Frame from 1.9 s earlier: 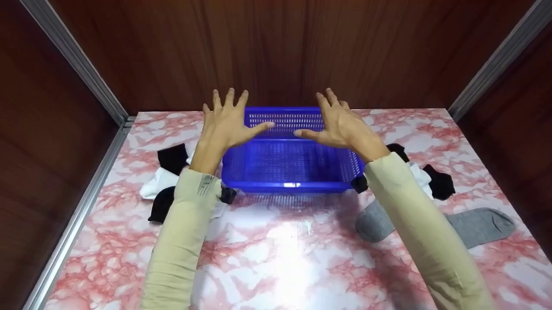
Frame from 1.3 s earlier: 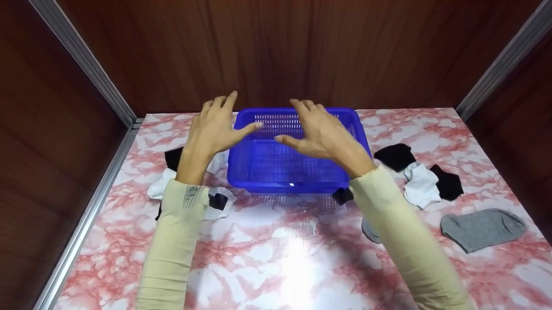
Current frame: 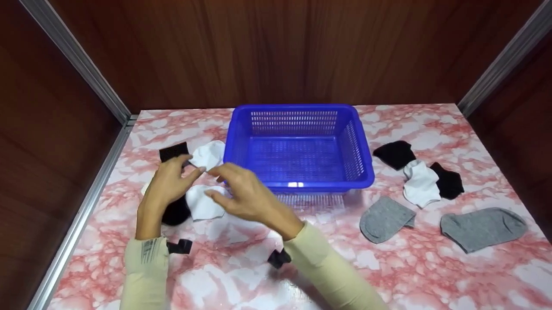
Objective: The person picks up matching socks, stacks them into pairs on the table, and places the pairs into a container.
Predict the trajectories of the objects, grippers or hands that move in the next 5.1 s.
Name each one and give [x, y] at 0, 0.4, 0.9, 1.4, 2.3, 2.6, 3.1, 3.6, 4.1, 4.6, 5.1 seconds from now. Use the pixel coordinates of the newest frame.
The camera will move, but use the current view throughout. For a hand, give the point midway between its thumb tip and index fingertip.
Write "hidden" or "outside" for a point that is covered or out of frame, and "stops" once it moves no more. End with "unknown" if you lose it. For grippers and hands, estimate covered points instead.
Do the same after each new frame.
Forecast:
white ankle sock: [204, 203] [204, 203] [207, 200] [204, 201] [254, 223] [277, 233] [294, 231] [301, 229] [298, 224] [300, 225] [303, 222]
left hand: [203, 160] [202, 177] [204, 191] [208, 189] [254, 212] [275, 220] [286, 215] [299, 229] [305, 220] [300, 218] [275, 225]
right hand: [213, 182] [210, 212] [222, 201] [226, 204] [275, 223] [300, 230] [317, 221] [312, 222] [302, 216] [304, 220] [322, 217]

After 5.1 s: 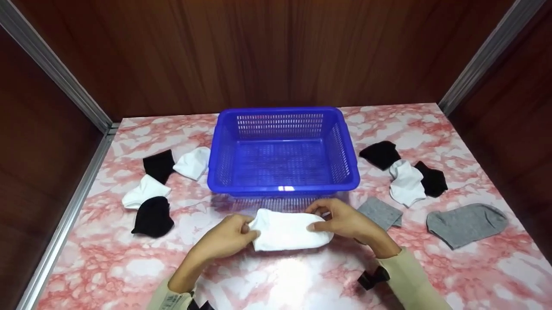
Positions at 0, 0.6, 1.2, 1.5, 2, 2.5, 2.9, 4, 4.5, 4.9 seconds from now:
left hand: [264, 232] [257, 243] [274, 248] [269, 243] [269, 231] [267, 230] [268, 231] [267, 226] stops
right hand: [311, 221] [313, 225] [307, 237] [313, 241] [316, 234] [321, 227] stops

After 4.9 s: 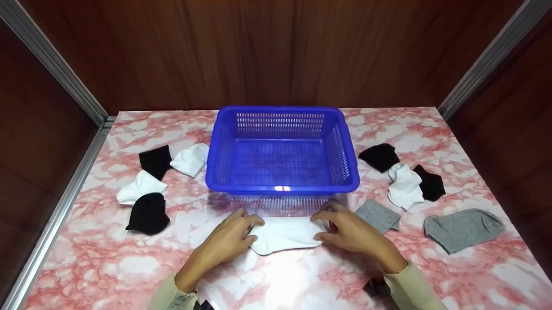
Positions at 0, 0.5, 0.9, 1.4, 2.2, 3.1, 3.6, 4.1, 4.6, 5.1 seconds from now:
white ankle sock: [405, 185] [405, 185] [405, 185] [400, 180] [395, 180] [395, 176] [386, 181] [364, 191] [319, 227] [301, 239]
left hand: [264, 226] [263, 192] [247, 156] [235, 128] [224, 134] [224, 134] [224, 134] [223, 127] [264, 172] [288, 221]
right hand: [317, 225] [349, 206] [387, 184] [405, 171] [403, 176] [409, 171] [398, 175] [380, 183] [333, 218] [313, 225]

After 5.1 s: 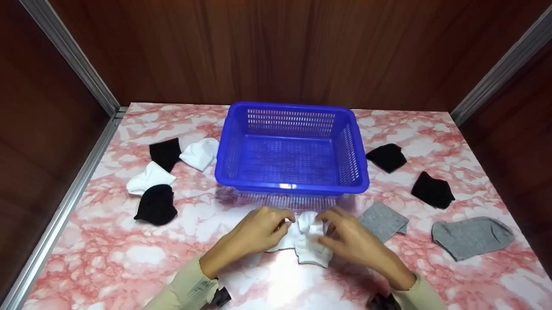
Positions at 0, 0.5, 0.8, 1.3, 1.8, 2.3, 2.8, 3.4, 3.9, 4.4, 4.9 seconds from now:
white ankle sock: [311, 238] [315, 244] [314, 243] [302, 239] [302, 240] [301, 235] [302, 228] [299, 220] [296, 227] stops
left hand: [296, 219] [309, 240] [305, 240] [286, 224] [291, 238] [287, 246] [283, 229] [274, 215] [268, 221] [269, 220] [273, 216]
right hand: [320, 225] [317, 217] [327, 226] [334, 240] [325, 250] [330, 233] [331, 229] [337, 213] [328, 222] stops

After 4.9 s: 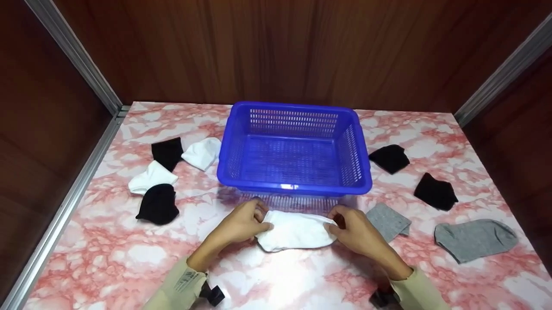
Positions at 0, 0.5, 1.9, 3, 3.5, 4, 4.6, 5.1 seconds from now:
white ankle sock: [295, 239] [295, 241] [299, 212] [289, 152] [286, 142] [287, 148] [289, 162] [290, 162]
white ankle sock: [297, 230] [297, 231] [299, 206] [289, 148] [286, 139] [287, 144] [289, 158] [290, 159]
left hand: [274, 217] [274, 222] [273, 194] [275, 136] [272, 124] [272, 133] [267, 149] [267, 152]
right hand: [332, 222] [333, 221] [344, 199] [326, 144] [321, 138] [318, 142] [323, 153] [321, 156]

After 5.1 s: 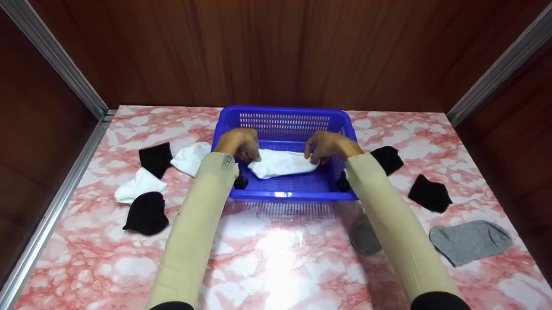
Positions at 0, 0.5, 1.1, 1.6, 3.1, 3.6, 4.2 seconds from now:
left hand: [260, 155] [260, 156] [261, 155] [264, 143] [181, 137] [154, 160] [152, 183]
right hand: [315, 159] [315, 159] [314, 158] [316, 141] [350, 135] stops

